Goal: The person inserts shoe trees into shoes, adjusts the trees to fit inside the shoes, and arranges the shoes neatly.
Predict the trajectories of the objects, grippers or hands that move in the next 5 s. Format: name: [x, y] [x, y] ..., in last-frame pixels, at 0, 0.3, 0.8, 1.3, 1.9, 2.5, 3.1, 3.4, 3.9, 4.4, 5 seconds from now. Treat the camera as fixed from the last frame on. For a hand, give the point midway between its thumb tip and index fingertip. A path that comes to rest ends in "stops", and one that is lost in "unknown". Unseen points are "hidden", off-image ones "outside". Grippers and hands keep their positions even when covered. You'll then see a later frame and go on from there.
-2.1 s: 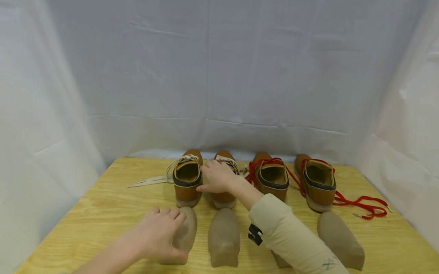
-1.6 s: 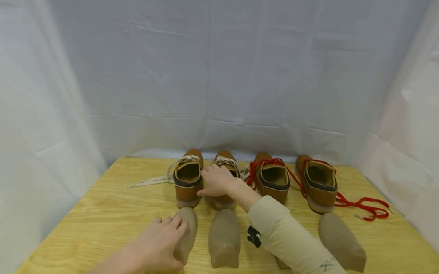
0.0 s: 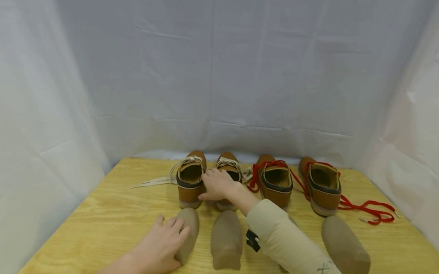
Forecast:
beige shoe tree: [185, 235] [185, 235] [187, 233] [187, 225] [180, 204] [177, 187] [179, 185] [183, 183] [187, 181] stops
left hand: [179, 244] [177, 243] [179, 240] [177, 234] [171, 212] [168, 195] [172, 190] [177, 188] [181, 184] [183, 182] [184, 181]

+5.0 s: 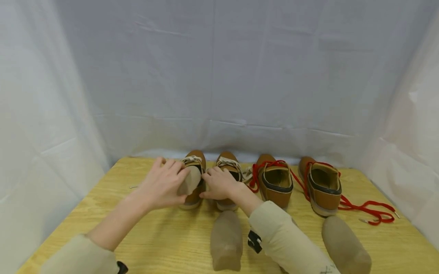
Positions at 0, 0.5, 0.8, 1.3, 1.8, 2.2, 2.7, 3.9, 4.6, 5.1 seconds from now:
beige shoe tree: [189, 180] [191, 177] [192, 176] [194, 175] stops
left hand: [184, 181] [184, 178] [186, 177] [188, 177] [190, 172] [189, 172] [188, 172] [192, 172] stops

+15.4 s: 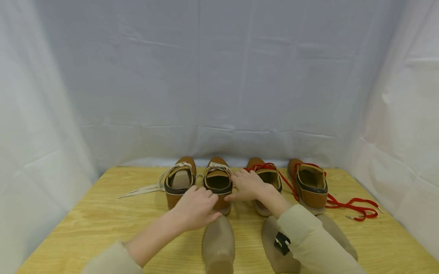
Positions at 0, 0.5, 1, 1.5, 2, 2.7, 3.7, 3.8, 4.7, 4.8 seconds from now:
beige shoe tree: [218, 245] [218, 245] [221, 245] [220, 244] [221, 243] [219, 243] [217, 242] [217, 241] [222, 234] [222, 231]
left hand: [211, 208] [220, 229] [225, 251] [226, 257] [225, 257] [220, 255] [214, 254] [214, 253] [217, 244] [217, 241]

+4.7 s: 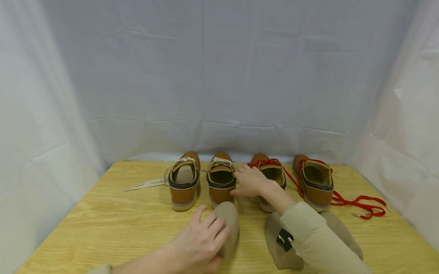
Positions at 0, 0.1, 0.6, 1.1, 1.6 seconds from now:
beige shoe tree: [224, 229] [224, 227] [225, 220] [223, 207] [218, 194]
left hand: [219, 239] [219, 236] [221, 229] [218, 215] [213, 201]

